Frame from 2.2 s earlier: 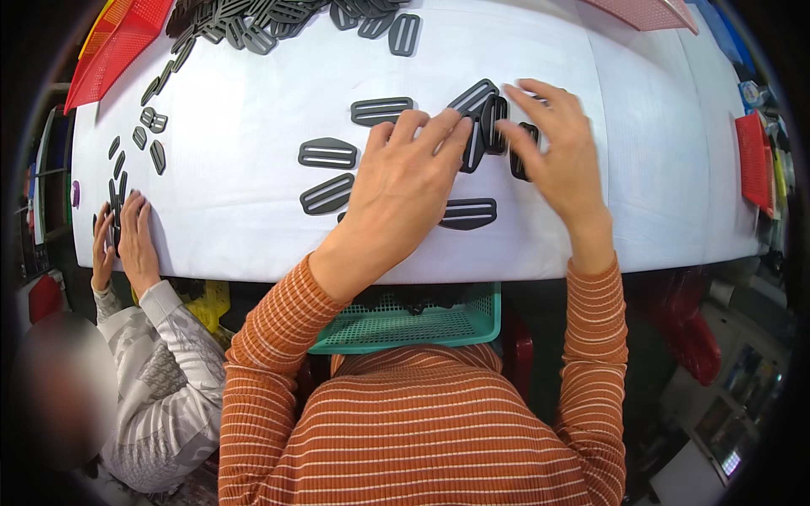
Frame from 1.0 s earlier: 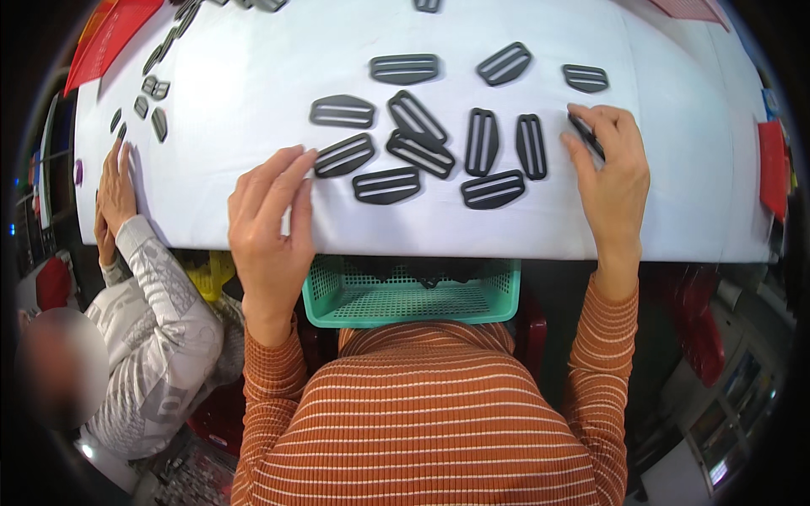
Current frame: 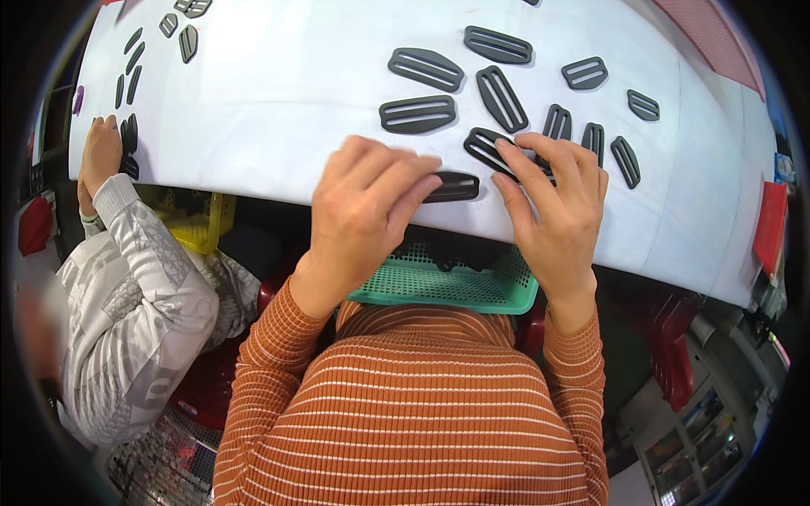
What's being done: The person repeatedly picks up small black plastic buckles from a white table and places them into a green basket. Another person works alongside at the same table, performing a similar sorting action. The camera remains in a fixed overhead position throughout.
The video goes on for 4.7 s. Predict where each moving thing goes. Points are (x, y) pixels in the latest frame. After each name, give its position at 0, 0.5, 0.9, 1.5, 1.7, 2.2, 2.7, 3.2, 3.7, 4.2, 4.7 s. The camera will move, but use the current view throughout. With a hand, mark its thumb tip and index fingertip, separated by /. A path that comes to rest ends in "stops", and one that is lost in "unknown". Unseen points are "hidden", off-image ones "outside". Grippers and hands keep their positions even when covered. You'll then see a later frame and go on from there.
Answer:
black plastic buckle: (497, 44) (497, 44) (497, 44) (497, 44) (494, 40) (483, 68) (487, 74) (467, 38) stops
black plastic buckle: (585, 73) (585, 73) (585, 73) (585, 73) (581, 69) (572, 58) (570, 65) (586, 75) stops
black plastic buckle: (425, 68) (425, 68) (425, 68) (443, 63) (421, 70) (405, 62) stops
black plastic buckle: (418, 114) (426, 116) (430, 137) (418, 121) stops
black plastic buckle: (445, 187) (435, 182) (449, 177) (446, 168) stops
black plastic buckle: (557, 126) (557, 126) (557, 126) (557, 126) (557, 126) (557, 126) (557, 126) (557, 126) (546, 116) (536, 107) (527, 99)
black plastic buckle: (592, 143) (592, 143) (592, 143) (592, 143) (592, 143) (592, 143) (592, 143) (592, 143) (575, 141) (564, 145) (575, 149)
black plastic buckle: (625, 162) (625, 162) (625, 162) (625, 162) (625, 162) (625, 162) (625, 162) (625, 162) (618, 154) (623, 142) (623, 142)
left hand: (423, 184)/(431, 162) (405, 140)/(418, 106) (406, 131)/(417, 109) (414, 73)/(432, 51) (395, 59)/(412, 42) (363, 36)/(374, 23) (459, 87)/(481, 54) (504, 92)/(519, 75) (544, 134)/(579, 120) (558, 135)/(570, 120) (575, 162)/(588, 148)
right hand: (500, 179)/(503, 150) (452, 202)/(451, 172) (480, 182)/(487, 157) (529, 133)/(530, 123) (520, 51)/(511, 32) (579, 48)/(570, 26) (582, 79)/(583, 56) (631, 125)/(637, 115) (634, 155)/(637, 138) (638, 104)/(637, 98) (681, 122)/(682, 112)

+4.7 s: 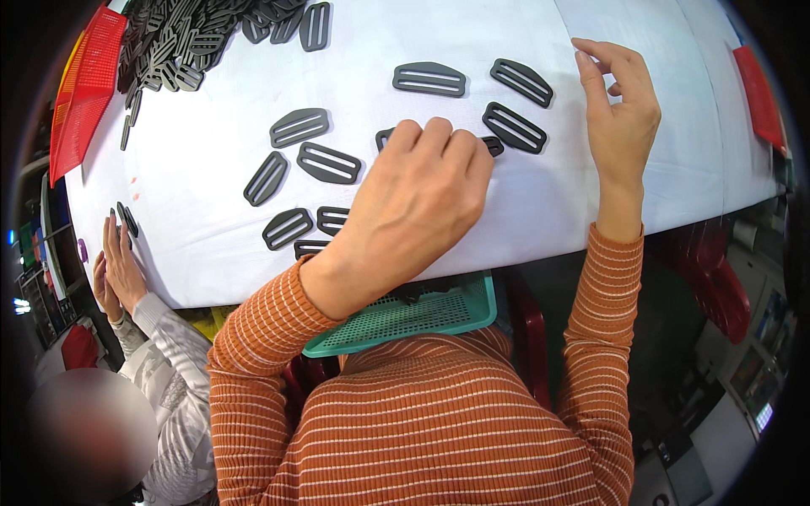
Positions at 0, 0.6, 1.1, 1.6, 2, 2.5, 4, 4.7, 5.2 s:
black plastic buckle: (299, 126) (299, 126) (299, 126) (299, 126) (299, 126) (319, 107) hidden hidden hidden
black plastic buckle: (429, 78) (429, 78) (429, 78) (429, 78) (422, 73) (364, 79) hidden hidden hidden
black plastic buckle: (521, 82) (521, 82) (521, 82) (521, 82) (465, 52) (390, 55) hidden hidden hidden
black plastic buckle: (334, 220) (334, 220) (334, 220) (334, 220) (334, 220) (312, 199) hidden hidden hidden
black plastic buckle: (313, 249) (313, 249) (313, 249) (313, 249) (313, 249) (345, 248) hidden hidden hidden
black plastic buckle: (385, 139) (409, 155) (409, 155) (409, 155) (409, 155) (401, 156) hidden hidden hidden
black plastic buckle: (490, 147) (490, 147) (490, 147) (490, 147) (479, 144) (452, 155) hidden hidden hidden
black plastic buckle: (431, 217) (437, 218) (443, 209) (448, 203) (448, 204) (399, 216) hidden hidden hidden
black plastic buckle: (514, 128) (514, 128) (514, 128) (514, 128) (470, 111) hidden hidden hidden hidden
black plastic buckle: hidden hidden hidden hidden hidden hidden hidden (336, 172) (315, 177)
left hand: (460, 176)/(465, 156) (234, 170)/(238, 151) (231, 217)/(230, 193) (313, 286)/(227, 172) (327, 282)/(259, 142) (351, 254)/(323, 103) outside (342, 186)/(324, 125) (318, 205)/(296, 166)
right hand: (579, 55)/(576, 42) (464, 229)/(452, 197) (462, 200)/(464, 178) (490, 211)/(509, 66) (470, 229)/(448, 65) (420, 229)/(364, 96) outside (392, 102)/(365, 69) (357, 216)/(344, 181)

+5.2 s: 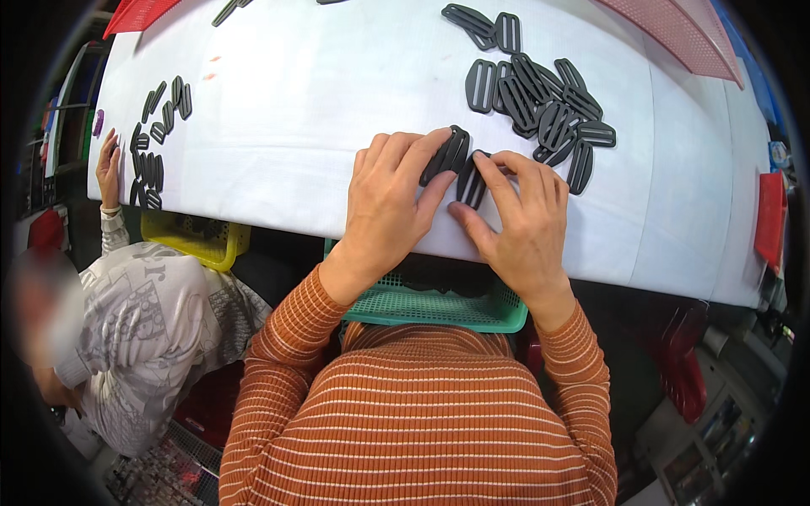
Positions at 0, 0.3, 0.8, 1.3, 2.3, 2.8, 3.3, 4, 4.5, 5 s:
black plastic buckle: (454, 149) (437, 149) (426, 152) (431, 161) (443, 185) stops
black plastic buckle: (438, 157) (452, 193) (472, 236) stops
black plastic buckle: (473, 180) (495, 189) (505, 197) (526, 227) stops
black plastic buckle: (481, 86) (481, 86) (481, 86) (481, 86) (441, 116) (431, 136) (431, 136) (431, 136) (448, 138) (442, 137)
black plastic buckle: hidden hidden hidden hidden (502, 165) (508, 173) (508, 173) (508, 173) (521, 176) (511, 168)
black plastic buckle: hidden hidden hidden hidden (521, 93) (516, 90) (508, 96) (517, 134) (530, 128) (503, 120)
black plastic buckle: hidden hidden hidden hidden hidden (493, 38) (466, 58) (450, 110) (457, 101) (450, 92)
left hand: (436, 176)/(446, 130) (431, 198)/(446, 172) (426, 174)/(435, 149) (463, 126)/(472, 94) (427, 132)/(426, 112) (432, 57)/(433, 24) (448, 65)/(461, 40) (422, 116)/(436, 92) (407, 143)/(422, 123) (428, 103)/(443, 70)
right hand: (473, 203)/(483, 166) (510, 224)/(507, 196) (520, 226)/(518, 206) (520, 153)/(528, 123) (525, 156)/(526, 137) (523, 120)/(533, 97) (522, 119)/(521, 107) (534, 148)/(535, 139) (525, 193)/(529, 175) (524, 134)/(529, 114)

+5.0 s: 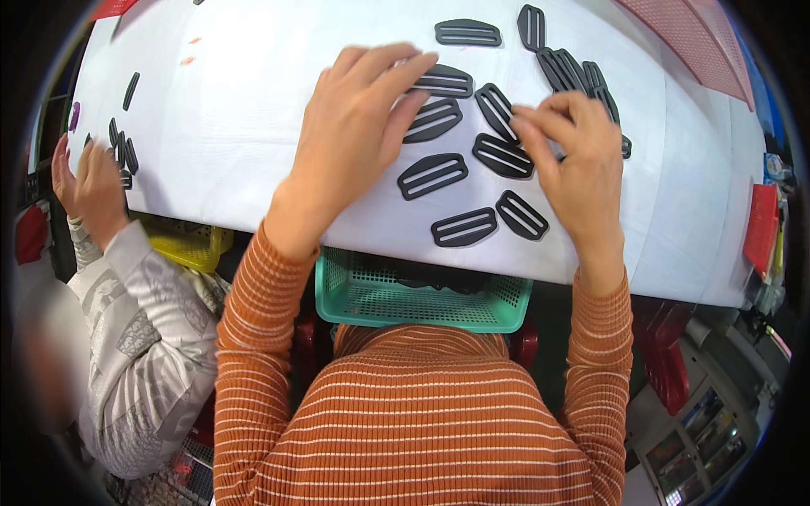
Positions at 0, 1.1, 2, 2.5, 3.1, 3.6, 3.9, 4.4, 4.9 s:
black plastic buckle: (433, 176) (433, 176) (433, 176) (433, 176) (450, 191) (448, 201) (443, 190) stops
black plastic buckle: (432, 120) (432, 120) (432, 120) (432, 120) (432, 120) (432, 120) (436, 119) (451, 121) (451, 121)
black plastic buckle: (502, 156) (502, 156) (502, 156) (502, 156) (514, 171) (509, 182) stops
black plastic buckle: (497, 111) (510, 121) (510, 121) (510, 121) (510, 121) (510, 121) (509, 101) (521, 144) (521, 144)
black plastic buckle: (443, 81) (440, 93) (440, 93) (440, 93) (440, 93) (440, 93) (440, 93) (451, 82) (448, 59)
black plastic buckle: (467, 33) (433, 52) (432, 42) (413, 48) stops
black plastic buckle: (532, 27) (500, 63) (501, 66) (512, 69) (512, 69) (512, 69) (512, 69) (511, 64) (519, 84)
left hand: (417, 92)/(435, 57) (418, 59)/(418, 39) (395, 47)/(407, 37) (421, 171)/(430, 143) (435, 223)/(442, 194) (417, 198)/(419, 174) (413, 143)/(413, 113) (421, 103)/(425, 82) (424, 76)/(427, 58)
right hand: (519, 125)/(524, 105) (513, 72)/(520, 54) (525, 86)/(522, 63) (542, 211)/(549, 174) (535, 205)/(544, 180) (528, 175)/(533, 155) (520, 131)/(525, 113) (524, 88)/(531, 63) (552, 83)/(553, 72)

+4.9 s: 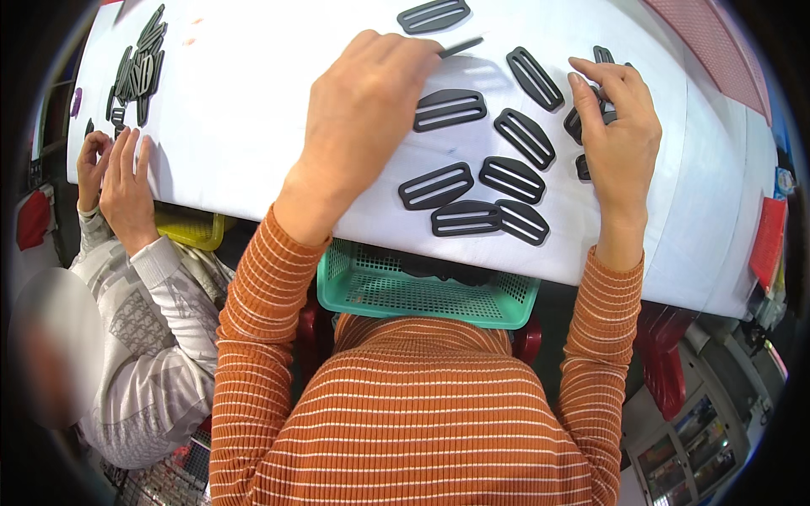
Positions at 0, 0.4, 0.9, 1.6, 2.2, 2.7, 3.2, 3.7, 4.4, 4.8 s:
black plastic buckle: (524, 138) (524, 138) (524, 138) (524, 138) (524, 138) (524, 138) (530, 144) (534, 153) (532, 150) (527, 146)
black plastic buckle: (433, 15) (448, 15) (428, 6) hidden hidden (493, 20) (483, 36) (492, 35) stops
black plastic buckle: (534, 77) (541, 86) (534, 83) (555, 98) (555, 98) (542, 98) (541, 97) (544, 96) (544, 94) (539, 91)
left hand: (429, 65)/(434, 46) (425, 46)/(430, 15) (412, 27)/(411, 6) (373, 13)/outside (489, 58)/(503, 18) (494, 99)/(512, 77) (494, 139)/(509, 109) (498, 144)/(516, 119) stops
right hand: (571, 80)/(572, 68) (571, 101)/(561, 84) (555, 105)/(540, 83) (554, 215)/(533, 200) (548, 236)/(557, 203) (534, 223)/(560, 185) (538, 169)/(536, 135) (642, 325)/(677, 273) outside (528, 180)/(535, 138)

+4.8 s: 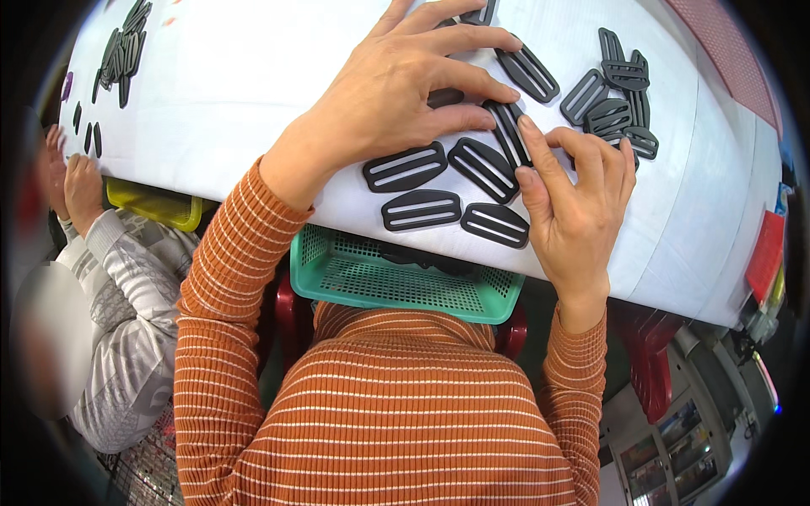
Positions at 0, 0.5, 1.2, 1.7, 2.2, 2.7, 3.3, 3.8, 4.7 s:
black plastic buckle: (509, 133) (511, 138) (493, 117) (493, 117) (502, 124) hidden hidden hidden hidden
black plastic buckle: (478, 11) (480, 18) hidden hidden (460, 12) hidden hidden hidden hidden
black plastic buckle: (526, 70) (529, 76) (510, 61) (506, 60) (514, 60) hidden hidden hidden hidden
black plastic buckle: (598, 159) (598, 159) (598, 159) (598, 159) (598, 159) (598, 159) (561, 192) (576, 193) (565, 243)
black plastic buckle: (620, 182) (620, 182) (620, 182) (620, 182) (620, 182) (620, 182) (573, 200) (547, 252) (547, 252)
black plastic buckle: (640, 142) (640, 142) (640, 142) (640, 142) (640, 142) (640, 142) (640, 142) (598, 193) (600, 236)
black plastic buckle: (583, 96) (583, 96) (583, 96) (583, 96) (583, 96) (583, 96) (583, 96) (583, 96) (573, 144)
left hand: (477, 125)/(500, 100) (489, 130)/(504, 103) (474, 100)/(490, 87) (478, 95)/(494, 80) (497, 45)/(510, 7) (468, 249)/(501, 209) (523, 208)/(541, 185) (511, 234)/(558, 203) (548, 165)/(564, 131)
right hand: (510, 171)/(522, 124) (520, 171)/(525, 132) (498, 171)/(494, 125) (510, 167)/(501, 127) (504, 185)/(523, 136) (473, 273)/(484, 242) (550, 221)/(574, 187) (576, 220)/(603, 187) (551, 244)/(571, 229)

